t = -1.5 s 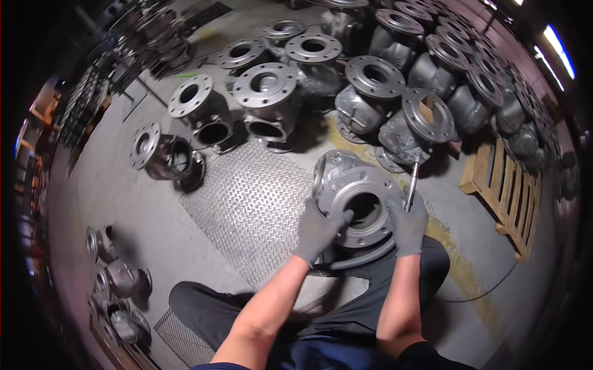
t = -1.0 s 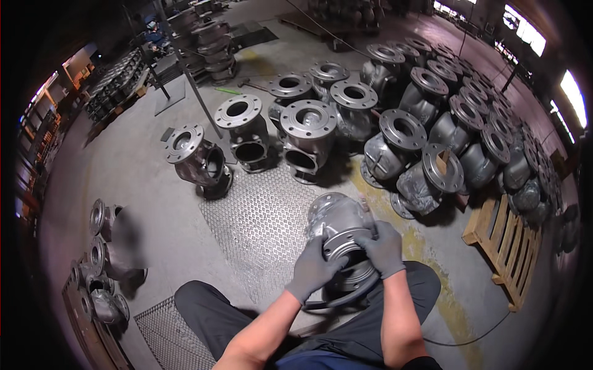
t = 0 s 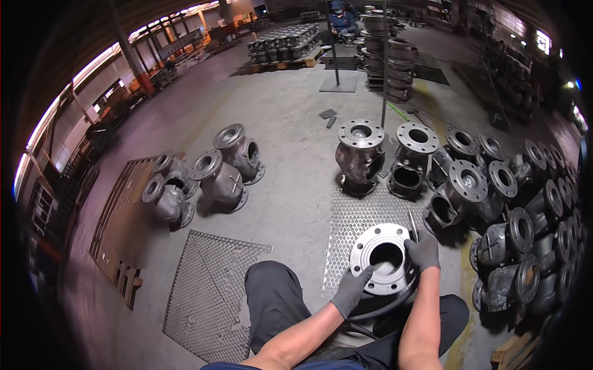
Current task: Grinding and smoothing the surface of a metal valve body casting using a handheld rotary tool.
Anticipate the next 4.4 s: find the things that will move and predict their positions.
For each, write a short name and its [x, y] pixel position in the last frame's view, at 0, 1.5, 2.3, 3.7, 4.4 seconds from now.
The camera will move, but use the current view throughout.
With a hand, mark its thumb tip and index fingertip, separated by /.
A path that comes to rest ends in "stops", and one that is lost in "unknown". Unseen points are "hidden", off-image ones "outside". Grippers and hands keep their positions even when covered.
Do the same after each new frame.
flanged metal valve body casting: [382, 262] [386, 250] [389, 242] [386, 250] [393, 253]
rotary grinder with pink tip and hose: [414, 229] [416, 228] [416, 249] [431, 247] [438, 244]
left hand: [370, 267]/[368, 265] [377, 335]/[371, 332] [397, 270]/[392, 260] [355, 255]/[356, 264] [366, 268]/[366, 269]
right hand: [407, 240]/[413, 237] [410, 238]/[416, 227] [405, 261]/[419, 245] [419, 256]/[418, 252] [426, 253]/[425, 250]

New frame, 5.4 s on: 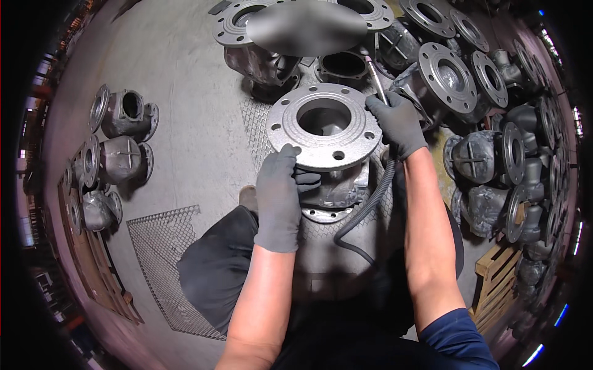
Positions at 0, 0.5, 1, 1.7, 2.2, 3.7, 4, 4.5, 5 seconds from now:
flanged metal valve body casting: [326, 148] [277, 158] [257, 198] [277, 229] [283, 233] [283, 242] stops
rotary grinder with pink tip and hose: [378, 85] [304, 92] [285, 147] [296, 195] [348, 237] [355, 235] [352, 235] [354, 234] [350, 229]
left hand: [285, 145]/[297, 148] [223, 174]/[239, 169] [232, 232]/[243, 226] [308, 256]/[257, 208] [285, 262]/[243, 224] [302, 268]/[267, 226] [303, 266]/[266, 223] [310, 267]/[266, 223] [312, 267]/[268, 223]
right hand: [368, 98]/[371, 104] [292, 101]/[304, 106] [273, 172]/[285, 165] [293, 214]/[296, 194] [354, 255]/[350, 232] [371, 249]/[350, 228] [368, 250]/[346, 228] [372, 248]/[347, 225] [371, 246]/[345, 222]

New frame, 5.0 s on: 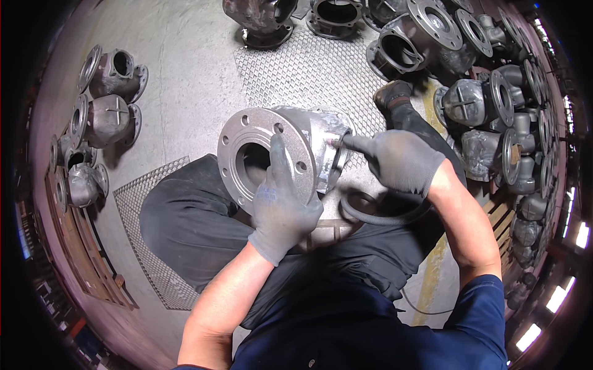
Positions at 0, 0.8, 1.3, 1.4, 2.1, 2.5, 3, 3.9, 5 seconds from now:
flanged metal valve body casting: [287, 154] [294, 149] [294, 147] stops
rotary grinder with pink tip and hose: [357, 146] [337, 165] [313, 163] [317, 159] [303, 177] [313, 176] [314, 171] [308, 183] [298, 186]
left hand: [321, 187]/[272, 134] [294, 194]/[259, 140] [290, 201]/[248, 151] [288, 201]/[249, 151] [286, 200]/[250, 150] [287, 200]/[251, 149] [293, 199]/[253, 148] [297, 214]/[253, 154] [291, 206]/[242, 144]
right hand: [380, 162]/[350, 140] [349, 181]/[333, 150] [322, 178]/[311, 151] [322, 174]/[310, 147] [311, 194]/[302, 161] [315, 193]/[306, 162] [320, 189]/[315, 161] [303, 211]/[312, 166] [296, 211]/[299, 171]

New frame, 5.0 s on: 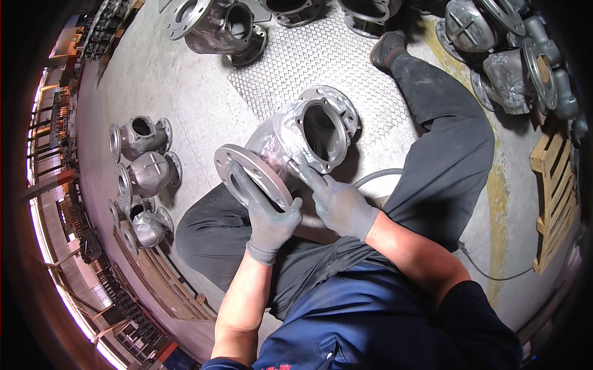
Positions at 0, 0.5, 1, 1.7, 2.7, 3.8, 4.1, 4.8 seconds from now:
flanged metal valve body casting: [289, 146] [288, 145] [283, 145] [280, 148] [275, 150] [274, 153] [276, 148] [280, 143]
rotary grinder with pink tip and hose: [309, 180] [312, 175] [316, 157] [323, 152] [337, 166] [346, 151] [338, 155] [310, 176]
left hand: [302, 202]/[237, 163] [304, 200]/[235, 163] [304, 198]/[239, 160] [302, 192]/[248, 159] [300, 187]/[236, 150] [301, 183]/[236, 146] [299, 186]/[235, 148] [286, 182]/[226, 153]
right hand: [315, 204]/[306, 167] [320, 200]/[310, 161] [330, 173]/[316, 143] [337, 160]/[317, 134] [347, 179]/[334, 151] [363, 163]/[340, 146] [352, 167]/[330, 146] [323, 194]/[309, 158]

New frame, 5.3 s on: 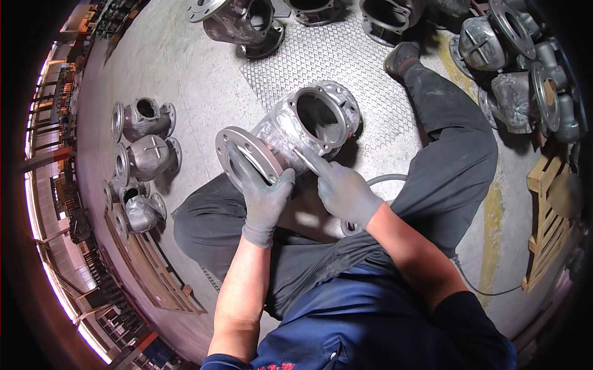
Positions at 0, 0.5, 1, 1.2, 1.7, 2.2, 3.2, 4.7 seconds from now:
flanged metal valve body casting: [290, 134] [290, 133] [285, 132] [279, 134] [274, 137] [264, 143] [268, 140] [270, 132]
rotary grinder with pink tip and hose: [312, 167] [313, 172] [325, 171] [341, 158] [342, 105] [310, 88] [338, 119] [344, 142]
left hand: [292, 175]/[233, 142] [288, 169]/[233, 140] [293, 158]/[234, 132] [299, 154]/[238, 127] [301, 157]/[238, 131] [302, 151]/[235, 130] [302, 147]/[234, 124] [277, 136]/[226, 126]
right hand: [323, 184]/[311, 152] [320, 192]/[309, 158] [334, 189]/[322, 159] [352, 170]/[333, 141] [360, 111]/[332, 97] [329, 85]/[305, 91] [360, 120]/[329, 117] [357, 149]/[333, 130]

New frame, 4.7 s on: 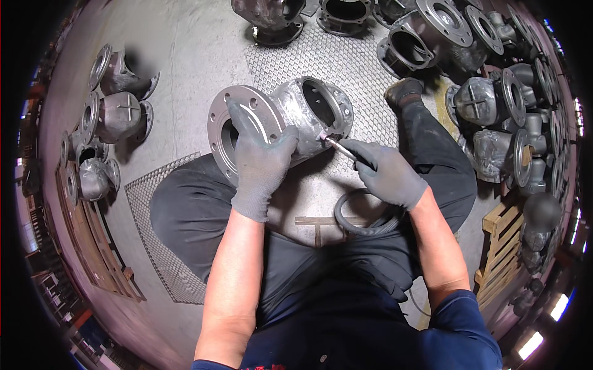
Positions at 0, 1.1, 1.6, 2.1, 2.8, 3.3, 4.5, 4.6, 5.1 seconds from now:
flanged metal valve body casting: [283, 124] [286, 122] [293, 122] [292, 123] [287, 126] [270, 146] [265, 118] stops
rotary grinder with pink tip and hose: [350, 154] [344, 158] [338, 158] [334, 148] [361, 145] [352, 148] [296, 125] [298, 127] [307, 145]
left hand: [291, 131]/[232, 103] [291, 128]/[240, 100] [284, 128]/[236, 95] [277, 134]/[270, 110] [263, 165]/[211, 126] [239, 189]/[191, 165] [211, 123]/[195, 108] [211, 121]/[192, 106] [208, 123]/[188, 114]
right hand: [360, 165]/[342, 141] [347, 171]/[339, 145] [345, 167]/[338, 150] [345, 157]/[335, 145] [362, 158]/[360, 143] [357, 163]/[355, 150] [325, 141]/[324, 127] [324, 140]/[322, 124] [329, 145]/[320, 131]

